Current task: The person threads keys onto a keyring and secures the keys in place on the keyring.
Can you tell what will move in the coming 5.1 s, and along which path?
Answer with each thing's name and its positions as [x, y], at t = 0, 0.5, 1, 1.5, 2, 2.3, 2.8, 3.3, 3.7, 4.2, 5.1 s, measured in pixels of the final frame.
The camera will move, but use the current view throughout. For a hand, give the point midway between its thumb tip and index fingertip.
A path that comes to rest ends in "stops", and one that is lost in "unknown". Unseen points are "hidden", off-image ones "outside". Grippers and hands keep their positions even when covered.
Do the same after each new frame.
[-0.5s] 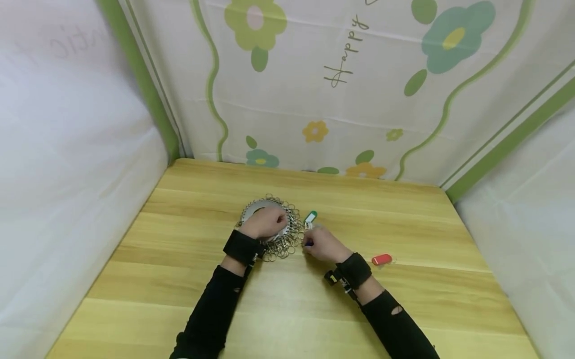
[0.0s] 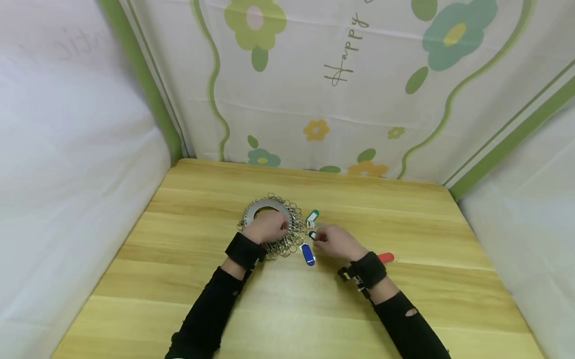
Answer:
key with red tag: [386, 257] [386, 257] [381, 256] [378, 256] [372, 245] [368, 241] [354, 227] [332, 228] [317, 224] hidden hidden
left hand: [285, 234] [288, 239] [287, 239] [291, 239] [289, 235] [292, 234] [293, 237] [300, 231] [299, 232] [300, 228] [294, 225]
right hand: [316, 246] [381, 251] [389, 256] [387, 255] [379, 240] [372, 236] [357, 222] [329, 217] [313, 223] [303, 228] [297, 231]

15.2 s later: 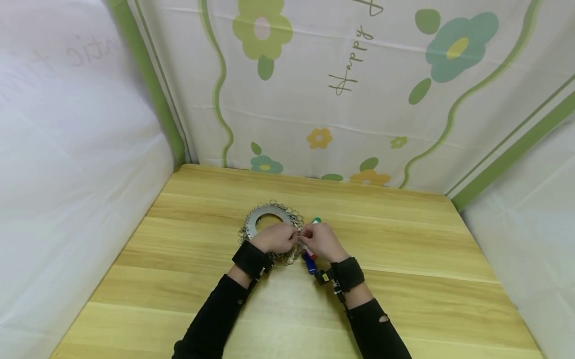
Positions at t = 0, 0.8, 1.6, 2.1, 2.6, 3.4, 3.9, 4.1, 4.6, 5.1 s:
right hand: [298, 242] [300, 240] [300, 242] [299, 242] [299, 243] [299, 240] [301, 239] [300, 240] [302, 244] [308, 248]

